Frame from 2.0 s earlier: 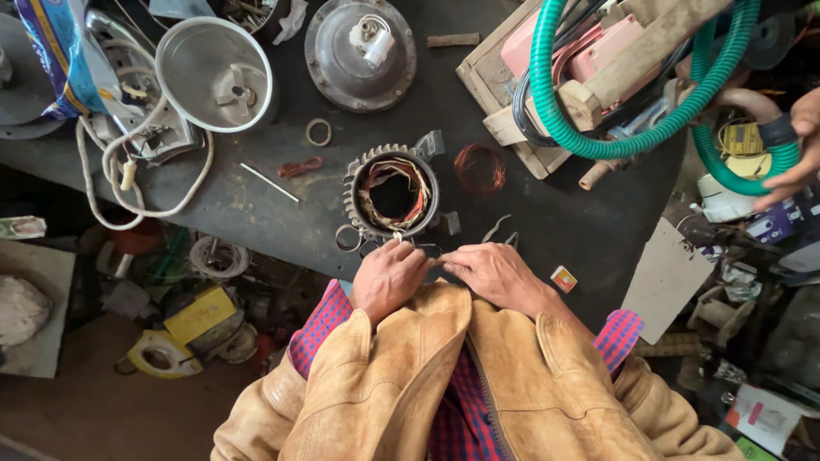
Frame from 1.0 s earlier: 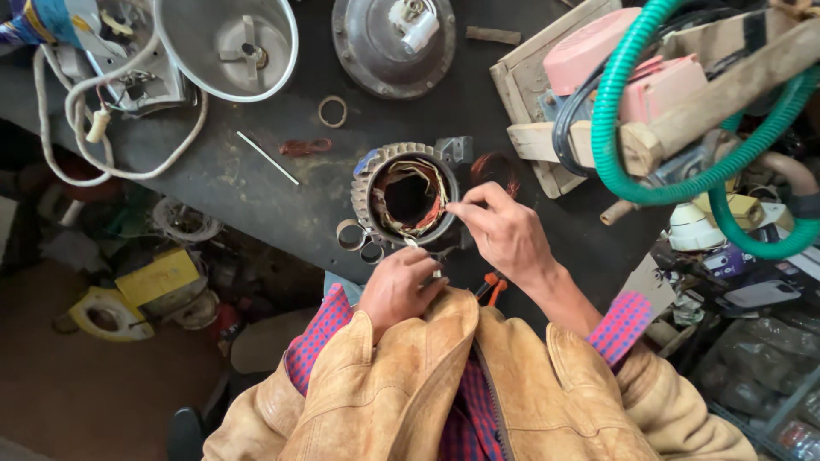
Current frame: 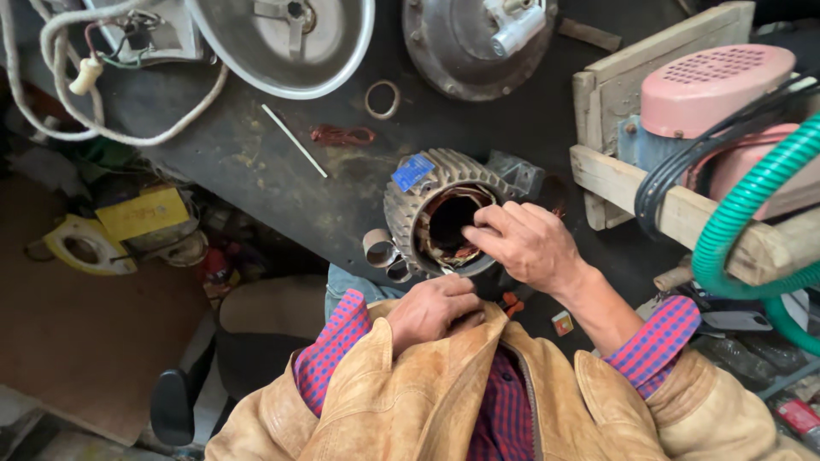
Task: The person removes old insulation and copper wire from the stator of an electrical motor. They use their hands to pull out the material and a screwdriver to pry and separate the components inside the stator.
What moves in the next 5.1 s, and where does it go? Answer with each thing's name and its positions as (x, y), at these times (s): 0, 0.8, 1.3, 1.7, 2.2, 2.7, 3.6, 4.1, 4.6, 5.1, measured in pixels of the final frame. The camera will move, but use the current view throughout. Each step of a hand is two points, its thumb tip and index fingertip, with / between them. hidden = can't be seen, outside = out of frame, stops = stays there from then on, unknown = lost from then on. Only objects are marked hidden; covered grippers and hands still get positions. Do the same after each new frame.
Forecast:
white cloth insulation strip: (447, 270) (446, 273) (448, 285) (448, 305) (452, 317) (454, 317) (457, 316) stops
left hand: (478, 321)/(472, 312) (478, 324)/(477, 313) (470, 344)/(464, 330) (459, 366)/(457, 351) (460, 376)/(455, 361) (462, 372)/(455, 359) (464, 367)/(451, 356) (466, 368)/(449, 359) stops
right hand: (487, 242)/(470, 232) (473, 248)/(466, 242) (458, 249)/(462, 249) (454, 252)/(446, 247) (453, 248)/(454, 247) (456, 250)/(455, 249) (452, 261)/(445, 252) stops

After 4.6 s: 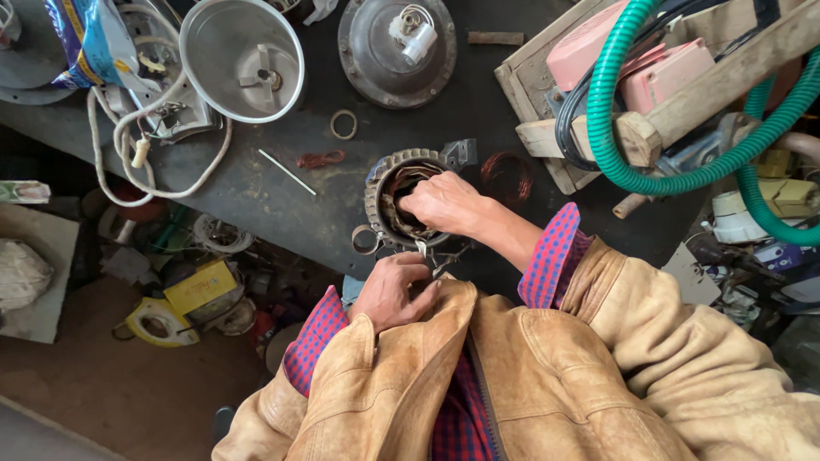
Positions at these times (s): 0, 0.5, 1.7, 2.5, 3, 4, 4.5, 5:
white cloth insulation strip: (423, 248) (421, 249) (481, 244) (455, 220) (432, 179) (437, 191) (440, 197) (437, 209)
green-handled screwdriver: hidden hidden hidden outside outside outside (487, 238) (454, 236)
left hand: (436, 287)/(420, 287) (436, 287)/(419, 287) (446, 262)/(461, 246) (412, 199)/(438, 171) (415, 174)/(440, 136) (413, 174)/(430, 140) (404, 189)/(433, 154) (404, 196)/(433, 166)
right hand: (417, 210)/(416, 209) (419, 212)/(412, 211) (505, 271)/(503, 245) (494, 224)/(500, 201) outside outside (470, 231)/(470, 221) (446, 240)/(455, 225)

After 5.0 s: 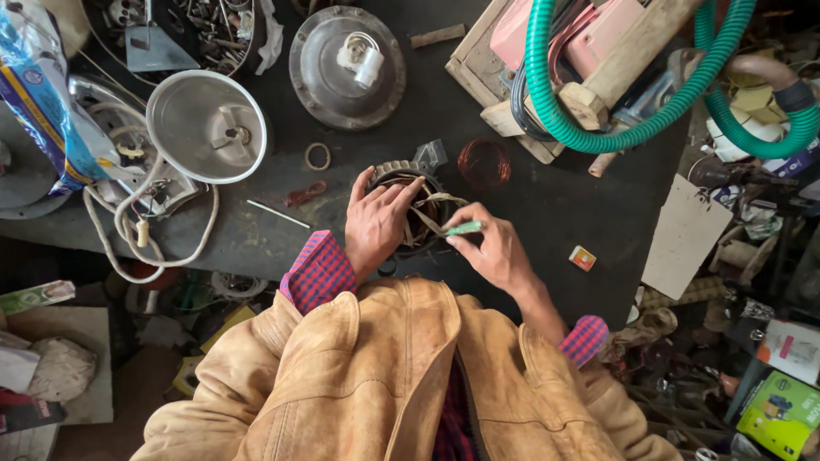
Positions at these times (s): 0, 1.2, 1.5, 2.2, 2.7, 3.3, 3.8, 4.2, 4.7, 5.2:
green-handled screwdriver: (459, 230) (437, 257) (419, 249) (485, 235) (488, 226) (501, 227) (480, 226) (460, 224) (459, 220) (460, 211)
left hand: (401, 208)/(420, 174) (402, 203)/(421, 168) (404, 205)/(421, 171) (414, 208)/(414, 174) (416, 200)/(410, 172) (409, 200)/(412, 167) (410, 203)/(411, 168) stops
right hand: (450, 239)/(454, 223) (439, 254)/(430, 243) (424, 248)/(418, 241) (476, 240)/(484, 223) (477, 230)/(484, 212) (489, 229)/(496, 211) (466, 231)/(477, 209) (448, 230)/(457, 212) (447, 228)/(458, 208) (447, 223)/(456, 203)

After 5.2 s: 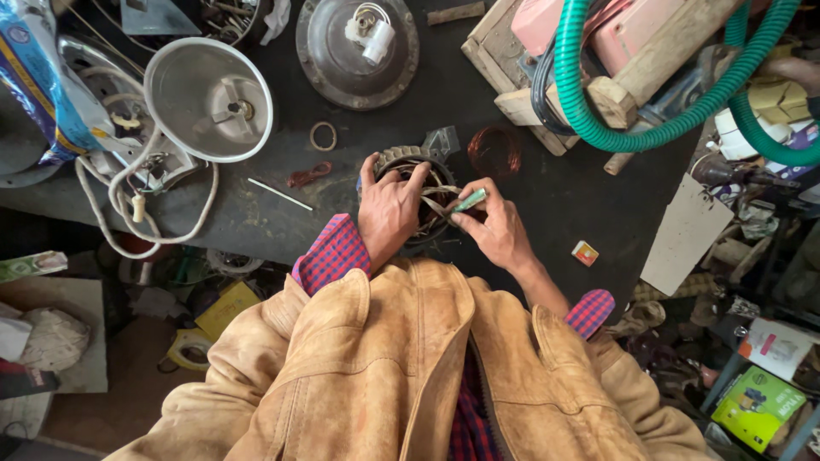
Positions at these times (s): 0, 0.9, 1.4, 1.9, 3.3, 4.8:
white cloth insulation strip: (438, 200) (440, 201) (449, 210) (453, 217) (441, 223) (444, 227)
green-handled screwdriver: (468, 202) (463, 189) (500, 224) (500, 193) stops
left hand: (423, 196)/(424, 159) (434, 209)/(426, 164) (421, 206)/(425, 166) (433, 210)/(441, 175) (414, 260)/(416, 194) (424, 260)/(419, 197)
right hand: (455, 215)/(466, 195) (455, 208)/(457, 187) (503, 227)/(494, 206) (490, 232)/(505, 191) (433, 230)/(428, 220) (450, 219)/(443, 199)

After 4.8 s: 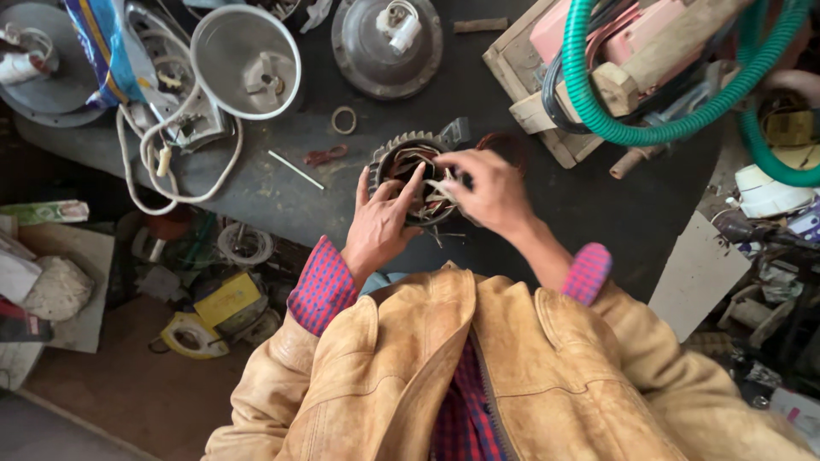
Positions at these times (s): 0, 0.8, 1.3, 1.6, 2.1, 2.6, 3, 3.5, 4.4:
white cloth insulation strip: (439, 192) (440, 213) (442, 209) (444, 210) (448, 206) (481, 220) (531, 264) (520, 230) (526, 121)
left hand: (419, 233)/(419, 162) (423, 232)/(417, 157) (424, 233)/(416, 156) (435, 227)/(425, 154) (435, 199)/(437, 159) (430, 198)/(428, 149) (430, 200)/(430, 151) (446, 233)/(430, 165) (440, 231)/(435, 163)
right hand: (446, 185)/(441, 163) (444, 216)/(443, 210) (456, 250)/(466, 238) (467, 254)/(475, 244) (466, 234)/(460, 231) (511, 209)/(504, 205) (585, 305)/(574, 297) (564, 207)/(546, 231) (564, 152)/(535, 170)

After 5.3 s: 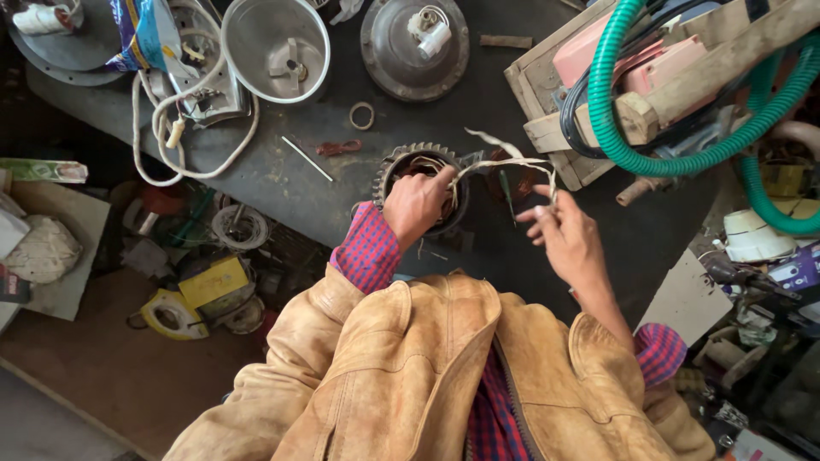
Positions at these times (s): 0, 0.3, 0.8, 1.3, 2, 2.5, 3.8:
white cloth insulation strip: (519, 161) (528, 209) (598, 261) (536, 271) (549, 277) (534, 262) (528, 243)
left hand: (443, 190)/(447, 173) (447, 189)/(444, 171) (454, 255)/(471, 222) (459, 255)/(478, 225) (466, 257)/(488, 226) (460, 265)/(484, 228) (483, 263)/(486, 230)
right hand: (541, 207)/(537, 189) (600, 221)/(583, 212) (740, 272)/(727, 265) (498, 270)/(494, 247) (475, 271)/(480, 250) (554, 268)/(557, 260) (546, 249)/(545, 242)

